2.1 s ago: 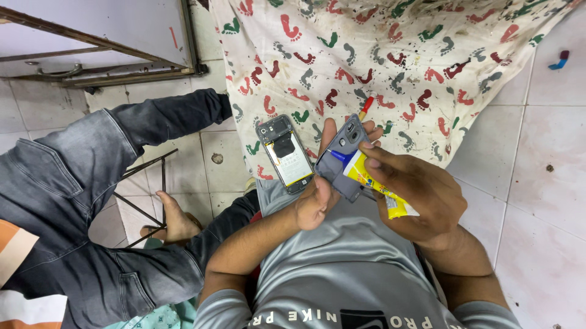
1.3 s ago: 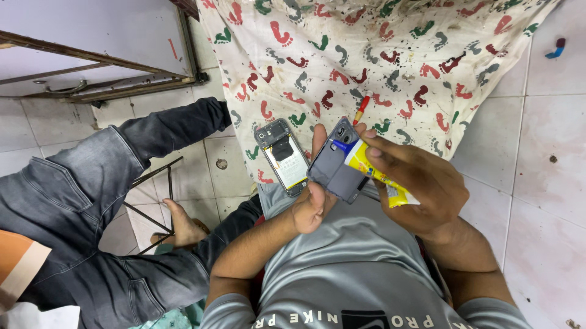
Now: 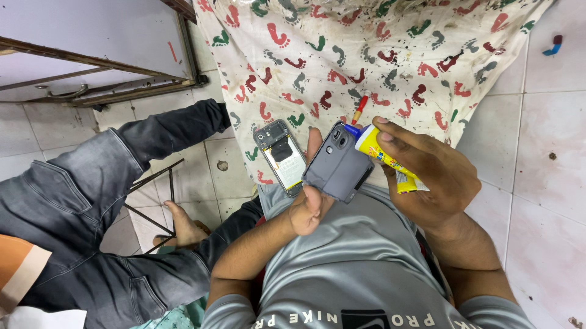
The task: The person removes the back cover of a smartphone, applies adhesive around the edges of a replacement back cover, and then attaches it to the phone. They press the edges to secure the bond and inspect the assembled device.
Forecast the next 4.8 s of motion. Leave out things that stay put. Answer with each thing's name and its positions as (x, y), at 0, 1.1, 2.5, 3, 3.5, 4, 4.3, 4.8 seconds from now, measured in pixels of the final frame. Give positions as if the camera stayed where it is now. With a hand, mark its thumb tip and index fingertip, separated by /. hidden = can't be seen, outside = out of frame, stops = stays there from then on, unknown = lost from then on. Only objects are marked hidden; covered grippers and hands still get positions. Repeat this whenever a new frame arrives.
gray phone back cover: (339, 164) (327, 159) (320, 155) stops
yellow glue tube with blue nozzle: (385, 154) (379, 159) (360, 179) (353, 188) (344, 194) (338, 197) stops
left hand: (307, 187)/(317, 132) (294, 187)/(298, 124) (288, 180)/(290, 118) (287, 177)/(289, 115) (277, 173)/(285, 112) (271, 173)/(284, 111) (272, 174)/(286, 111) (278, 175)/(292, 112)
right hand: (378, 150)/(384, 134) (373, 156)/(375, 140) (373, 180)/(360, 158) (359, 195)/(348, 172) (355, 203)/(339, 178) (349, 204)/(334, 179) stops

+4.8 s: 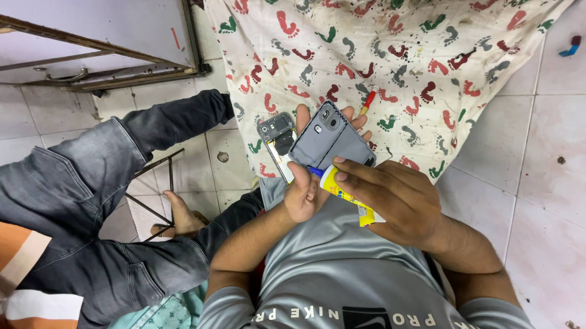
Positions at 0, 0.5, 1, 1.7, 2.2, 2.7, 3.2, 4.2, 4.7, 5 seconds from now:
gray phone back cover: (331, 148) (333, 148) (337, 149) (341, 153) (340, 152) (335, 150) (331, 147) (316, 140) (314, 136) (312, 135)
left hand: (288, 168)/(304, 104) (292, 167)/(309, 104) (296, 167)/(314, 105) (301, 170)/(319, 108) (300, 169)/(318, 107) (295, 168)/(311, 106) (288, 168)/(303, 104) (267, 150)/(287, 93) (266, 149)/(283, 93) (262, 147)/(277, 93)
right hand: (357, 200)/(343, 173) (358, 199)/(343, 170) (358, 201)/(343, 169) (360, 188)/(349, 161) (361, 190)/(351, 164) (360, 194)/(350, 167) (361, 192)/(350, 169) (344, 181)/(334, 163) (357, 191)/(334, 165) (358, 191)/(335, 166)

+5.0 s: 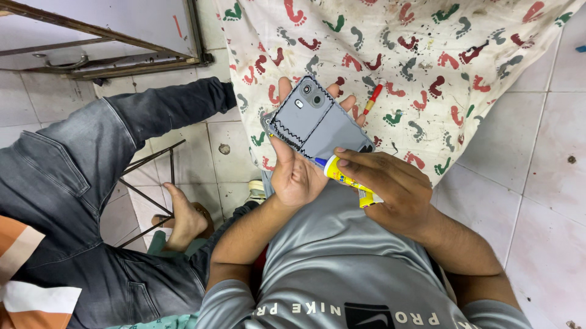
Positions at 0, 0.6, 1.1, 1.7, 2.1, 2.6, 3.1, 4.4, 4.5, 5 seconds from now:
gray phone back cover: (320, 126) (313, 122) (308, 119) (299, 116) (296, 115) (289, 114) stops
yellow glue tube with blue nozzle: (349, 178) (348, 178) (349, 180) (351, 182) (352, 181) (353, 182) (354, 181) (372, 160) (373, 158) (379, 151)
left hand: (269, 137)/(285, 82) (261, 135)/(274, 79) (255, 134)/(264, 77) (247, 132)/(251, 76) (243, 132)/(248, 77) (235, 130)/(239, 78) stops
right hand: (365, 185)/(343, 158) (365, 185)/(343, 160) (367, 188)/(345, 164) (367, 189)/(347, 165) (370, 189)/(349, 166) (370, 191)/(348, 167) (371, 188)/(351, 165) (383, 164)/(369, 145) (382, 162)/(370, 143) (388, 156)/(377, 137)

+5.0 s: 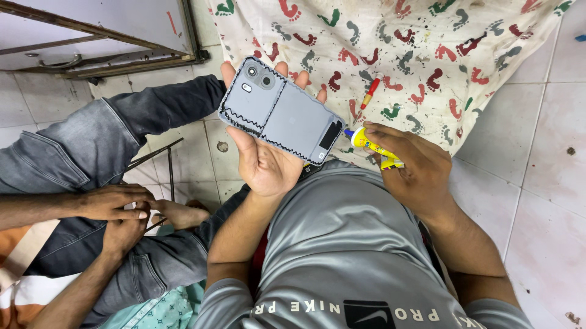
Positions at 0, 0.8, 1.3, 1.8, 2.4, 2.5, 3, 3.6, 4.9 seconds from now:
gray phone back cover: (281, 111) (284, 112) (285, 113) (288, 113) (292, 115) (293, 116) (294, 118) (299, 122) (308, 128)
left hand: (225, 129)/(228, 74) (228, 129)/(233, 73) (229, 130)/(234, 74) (232, 130)/(238, 75) (235, 128)/(244, 74) (236, 129)/(244, 74) (239, 133)/(255, 76) (246, 135)/(263, 78) (255, 137)/(280, 76)
right hand: (385, 151)/(374, 132) (378, 144)/(377, 127) (379, 143)/(375, 125) (375, 142)/(372, 123) (373, 140)/(371, 121) (372, 140)/(370, 121) (370, 140)/(368, 123) (370, 141)/(369, 122) (373, 139)/(373, 118)

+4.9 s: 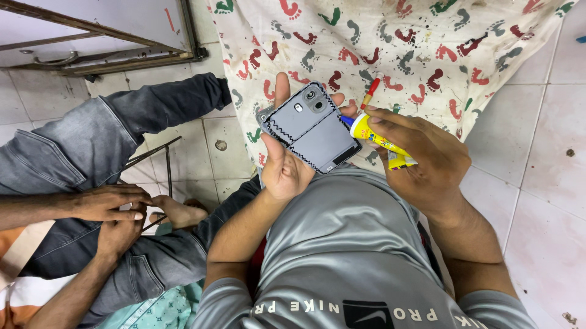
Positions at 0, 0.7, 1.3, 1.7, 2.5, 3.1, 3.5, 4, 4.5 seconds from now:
gray phone back cover: (311, 128) (313, 130) (312, 127) (300, 117) (281, 108) stops
yellow glue tube with blue nozzle: (378, 139) (380, 137) (411, 156) (359, 169) (335, 173) (344, 163) (353, 154) (362, 145) (369, 141)
left hand: (259, 137)/(284, 76) (263, 136)/(288, 78) (260, 131)/(286, 78) (245, 109)/(278, 65) (224, 109)/(245, 61) (224, 108)/(243, 60) (223, 109)/(241, 61) (225, 108)/(241, 61) (226, 109)/(246, 63)
right hand: (376, 140)/(378, 119) (377, 136)/(377, 115) (391, 140)/(411, 132) (351, 162)/(355, 151) (338, 174)/(329, 160) (357, 167)/(342, 147) (364, 156)/(352, 138) (363, 145)/(360, 131) (365, 142)/(368, 129)

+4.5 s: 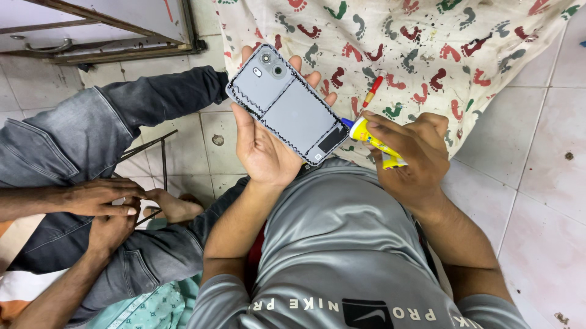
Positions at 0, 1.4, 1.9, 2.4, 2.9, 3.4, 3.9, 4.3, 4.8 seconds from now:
gray phone back cover: (287, 105) (313, 110) (347, 121) (393, 101) (402, 107) (323, 145) (319, 144) (320, 144) (323, 147)
yellow glue tube with blue nozzle: (375, 141) (392, 89) stops
smartphone body with exposed battery: (281, 140) (281, 140) (281, 140) (292, 139) (297, 132) (310, 136) (314, 142) (316, 143) (323, 146)
left hand: (229, 104)/(251, 57) (260, 90)/(300, 52) (294, 108)/(299, 61) (288, 123)/(275, 106) (255, 102)/(300, 79) (233, 143)/(298, 86) (229, 152)/(300, 96) (233, 154)/(302, 96) (299, 154)/(304, 94)
right hand: (370, 141)/(374, 128) (382, 124)/(341, 125) (396, 128)/(342, 138) (425, 134)/(370, 110) (411, 152)/(383, 105) (331, 183)/(333, 156) stops

